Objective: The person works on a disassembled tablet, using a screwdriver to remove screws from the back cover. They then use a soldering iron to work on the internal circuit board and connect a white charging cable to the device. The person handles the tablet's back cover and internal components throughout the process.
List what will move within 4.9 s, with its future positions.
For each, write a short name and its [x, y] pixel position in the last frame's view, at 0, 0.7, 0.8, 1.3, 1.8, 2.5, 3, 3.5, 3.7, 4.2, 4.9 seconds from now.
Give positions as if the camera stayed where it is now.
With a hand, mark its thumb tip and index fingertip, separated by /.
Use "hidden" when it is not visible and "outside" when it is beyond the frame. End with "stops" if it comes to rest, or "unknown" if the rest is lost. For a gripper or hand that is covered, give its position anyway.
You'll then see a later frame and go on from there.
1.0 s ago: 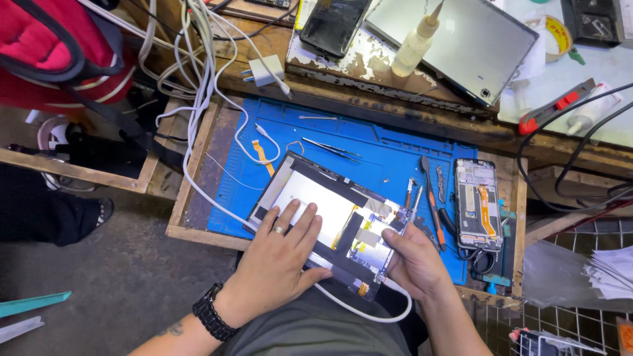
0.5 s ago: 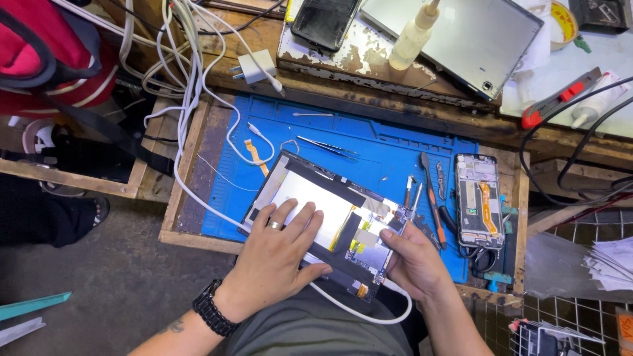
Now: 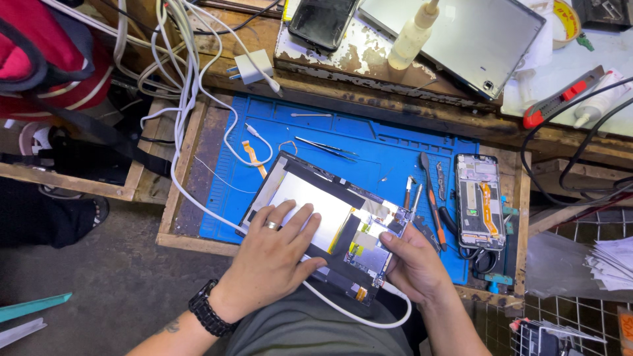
opened tablet with exposed battery and circuit board: [320, 225] [320, 221] [320, 220] [319, 219] [315, 218] [317, 215] [316, 217] [316, 218] [317, 216] [356, 198] [373, 161]
thick white charging cable: [315, 293] [315, 293] [315, 293] [315, 293] [315, 293] [315, 293] [314, 288] [314, 287] [318, 284] [344, 215] [365, 140]
left hand: [321, 263]/[313, 216] [314, 254]/[319, 223] [315, 254]/[319, 223] [317, 259]/[320, 224] [318, 258]/[318, 223] [316, 274]/[319, 231] [309, 274]/[322, 235] [309, 270]/[324, 238] [309, 258]/[328, 229] [356, 209]/[333, 195] [374, 165]/[368, 144]
right hand: [384, 234]/[370, 213] [380, 231]/[367, 214] [378, 232]/[367, 219] [377, 237]/[392, 247] [380, 238]/[393, 251] [395, 270]/[398, 261] [386, 289]/[388, 269] [392, 292]/[392, 274] [401, 288]/[395, 267] [445, 264]/[435, 218] [447, 183]/[469, 157]

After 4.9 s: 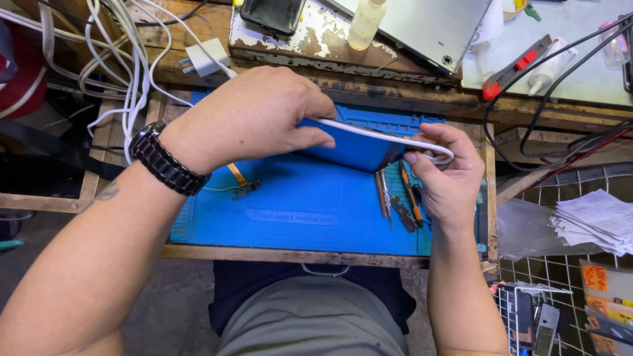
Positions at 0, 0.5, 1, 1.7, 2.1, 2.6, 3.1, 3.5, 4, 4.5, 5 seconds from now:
opened tablet with exposed battery and circuit board: [331, 141] [331, 138] [331, 136] [331, 135] [331, 135] [325, 146] [287, 200] [289, 209] stops
thick white charging cable: [321, 121] [326, 115] [328, 110] [329, 109] [330, 109] [328, 131] [296, 256] [288, 269] [285, 269] stops
left hand: [329, 143]/[321, 123] [326, 128]/[315, 116] [326, 124]/[318, 112] [327, 124]/[319, 110] [327, 121]/[318, 111] [322, 142]/[309, 134] [277, 253]/[291, 225] [269, 265]/[281, 242] [270, 266]/[279, 244] stops
right hand: [408, 156]/[426, 127] [408, 151]/[428, 121] [411, 151]/[430, 123] [412, 149]/[431, 123] [412, 149]/[431, 124] [417, 163]/[429, 139] [376, 256]/[378, 236] [359, 265]/[362, 251] [356, 265]/[360, 250] stops

